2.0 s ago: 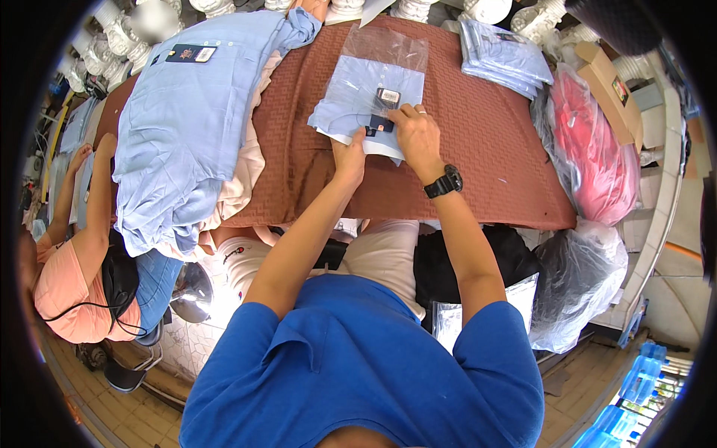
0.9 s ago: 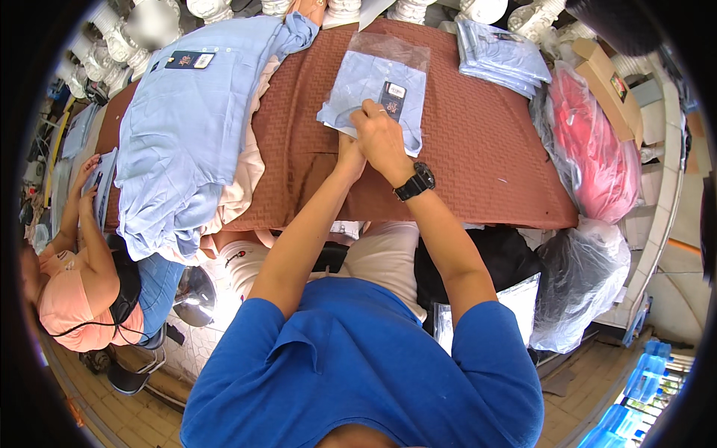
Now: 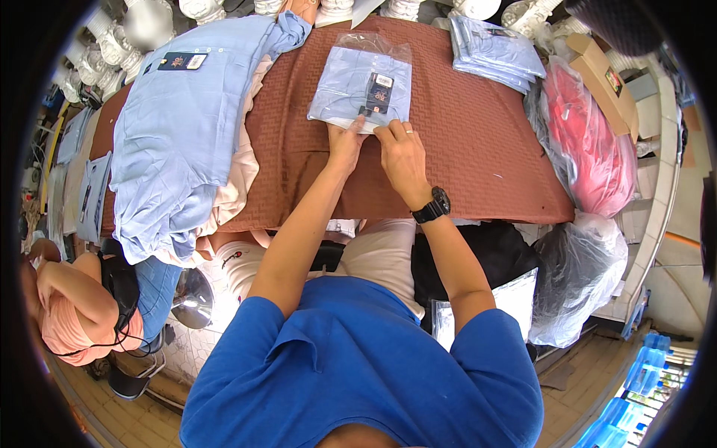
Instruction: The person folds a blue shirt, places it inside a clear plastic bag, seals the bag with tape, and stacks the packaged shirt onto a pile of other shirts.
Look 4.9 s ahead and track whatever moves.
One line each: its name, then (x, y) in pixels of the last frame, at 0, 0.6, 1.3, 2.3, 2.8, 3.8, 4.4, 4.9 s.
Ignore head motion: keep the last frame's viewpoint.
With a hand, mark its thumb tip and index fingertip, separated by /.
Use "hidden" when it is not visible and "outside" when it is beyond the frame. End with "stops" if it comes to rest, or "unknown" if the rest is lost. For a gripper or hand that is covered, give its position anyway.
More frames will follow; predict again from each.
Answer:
folded light blue shirt with tag: (363, 88) (371, 93) (390, 113) (372, 154) (376, 173) (368, 63) (360, 117) (360, 113)
clear plastic bag: (364, 83) (370, 94) (385, 116) (354, 171) (355, 199) (366, 42) (360, 139) (360, 136)
left hand: (363, 114)/(355, 103) (365, 111)/(354, 102) (377, 149)/(363, 122) (334, 197)/(330, 177) (328, 235)/(327, 228) (307, 29)/(310, 25) (297, 169)/(308, 171) (366, 135)/(368, 106)
right hand: (387, 143)/(380, 128) (387, 163)/(375, 153) (371, 184)/(363, 170) (386, 135)/(385, 122) (297, 195)/(290, 178) outside (421, 179)/(417, 173) (383, 137)/(390, 113)

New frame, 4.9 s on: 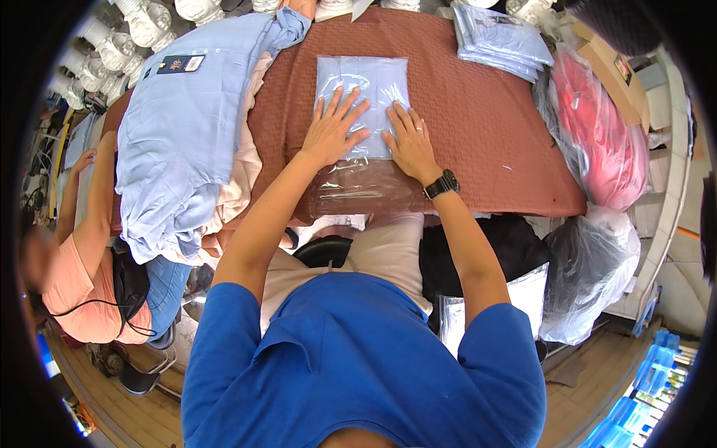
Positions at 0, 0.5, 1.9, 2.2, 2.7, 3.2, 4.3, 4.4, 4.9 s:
clear plastic bag: (363, 130) (363, 132) (372, 129) (369, 131) (368, 132) (369, 131) (368, 115) stops
left hand: (368, 129)/(370, 100) (368, 104)/(369, 79) (337, 172)/(356, 156) (311, 176)/(320, 146) (324, 174)/(327, 167) (319, 169)/(322, 166) (324, 130)/(319, 144) (324, 129)/(318, 143) (320, 134)/(310, 139)
right hand: (387, 131)/(392, 106) (371, 94)/(374, 76) (411, 209)/(409, 185) (424, 198)/(426, 167) (422, 178)/(422, 173) (425, 178)/(417, 169) (416, 128)/(420, 144) (416, 128)/(420, 142) (416, 131)/(428, 142)

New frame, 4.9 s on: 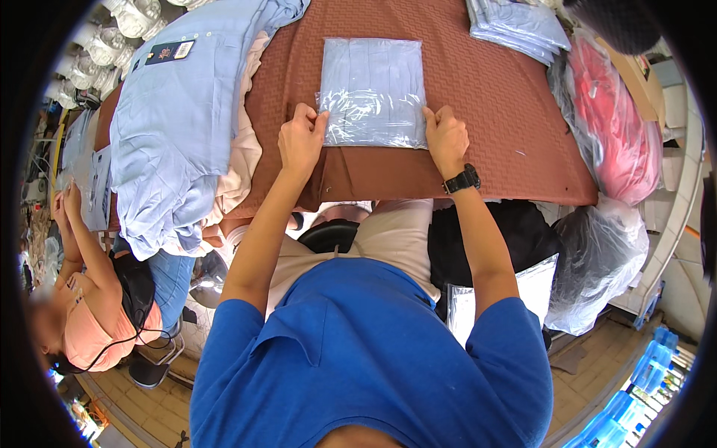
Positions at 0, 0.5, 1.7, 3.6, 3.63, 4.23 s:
left hand: (324, 114)/(313, 120) (375, 92)/(369, 62) (371, 95)/(370, 67) (373, 69)/(373, 48) (374, 69)/(373, 48) (366, 71)/(364, 47)
right hand: (426, 110)/(439, 122) (381, 86)/(384, 61) (381, 89)/(382, 66) (381, 60)/(384, 43) (381, 60)/(385, 43) (388, 61)/(395, 38)

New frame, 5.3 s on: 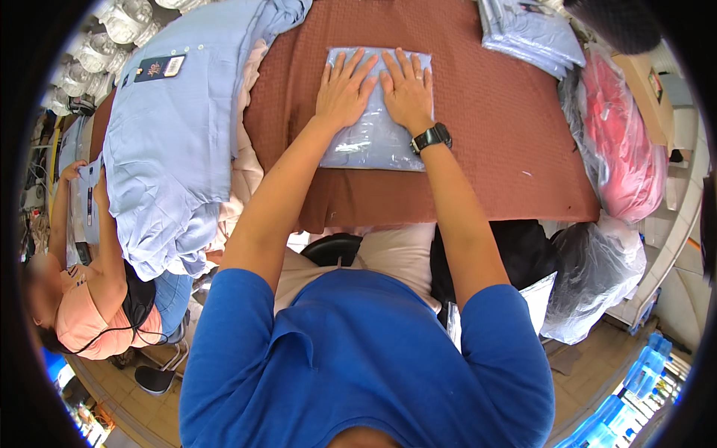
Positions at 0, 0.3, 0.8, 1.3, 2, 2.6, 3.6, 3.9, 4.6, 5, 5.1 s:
left hand: (374, 81)/(375, 57) (374, 84)/(375, 60) (374, 126)/(375, 95) (372, 80)/(373, 55) unknown
right hand: (384, 76)/(387, 54) (382, 78)/(387, 55) (380, 116)/(384, 88) (386, 72)/(394, 46) (379, 77)/(386, 54) (386, 105)/(398, 78) (383, 79)/(395, 57) (435, 67)/(442, 60) (427, 80)/(427, 83) (423, 67)/(427, 69) (430, 59)/(426, 59)

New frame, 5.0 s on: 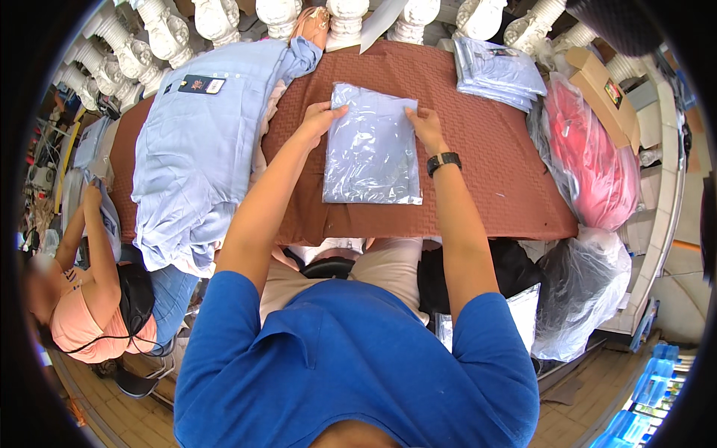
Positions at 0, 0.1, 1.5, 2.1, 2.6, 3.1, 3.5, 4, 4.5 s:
folded light blue shirt with tag: (373, 144) (371, 136) (367, 144) (368, 144) (400, 159) (405, 154) (441, 120) (509, 62) (505, 62)
clear plastic bag: (373, 144) (371, 136) (367, 144) (368, 144) (400, 159) (405, 154) (441, 120) (509, 62) (505, 62)
left hand: (348, 108)/(348, 109) (348, 99)/(348, 99) (356, 142)/(350, 116) (355, 152)/(357, 153) (349, 169)/(341, 169) (383, 186)/(381, 178) (333, 199)/(326, 188) (328, 205)/(324, 199) (327, 205)/(324, 200)
right hand: (407, 110)/(410, 112) (411, 101)/(408, 102) (390, 141)/(395, 122) (417, 153)/(428, 138) (415, 202)/(409, 204) (407, 179)/(397, 173) (443, 138)/(436, 128) (501, 72)/(499, 74) (494, 75)/(497, 81)

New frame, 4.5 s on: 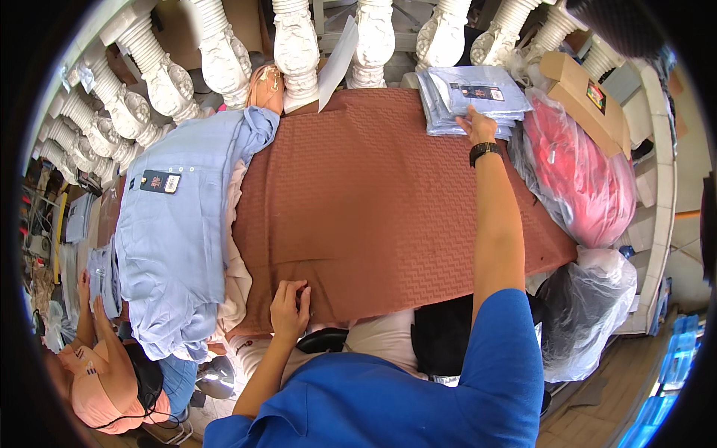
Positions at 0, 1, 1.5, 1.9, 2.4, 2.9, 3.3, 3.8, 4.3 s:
folded light blue shirt with tag: (477, 91) (445, 118) (445, 118) (445, 118) (401, 149) (376, 181) (436, 203) (453, 220) (453, 220)
clear plastic bag: (477, 91) (445, 118) (445, 118) (445, 118) (401, 149) (376, 181) (436, 203) (453, 220) (453, 220)
packaged light blue shirt: (464, 116) (464, 116) (464, 116) (464, 116) (464, 116) (464, 116) (464, 116) (420, 176) (415, 174)
unfolded light blue shirt with tag: (174, 235) (174, 235) (180, 263) (213, 262) (201, 237) stops
left hand: (308, 289)/(304, 284) (144, 262)/(133, 261) (165, 258)/(165, 253) (210, 247)/(213, 216) (325, 307)/(329, 296) (323, 296)/(322, 283) (326, 295)/(324, 283) (324, 284)/(320, 271) (339, 176)/(334, 174)
right hand: (468, 106)/(472, 112) (331, 209)/(331, 202) (205, 225)/(204, 233) (218, 246)/(218, 239) (422, 150)/(444, 165) (421, 179)/(422, 173) (482, 197)/(483, 195) (453, 179)/(477, 171) (430, 176)/(437, 175)

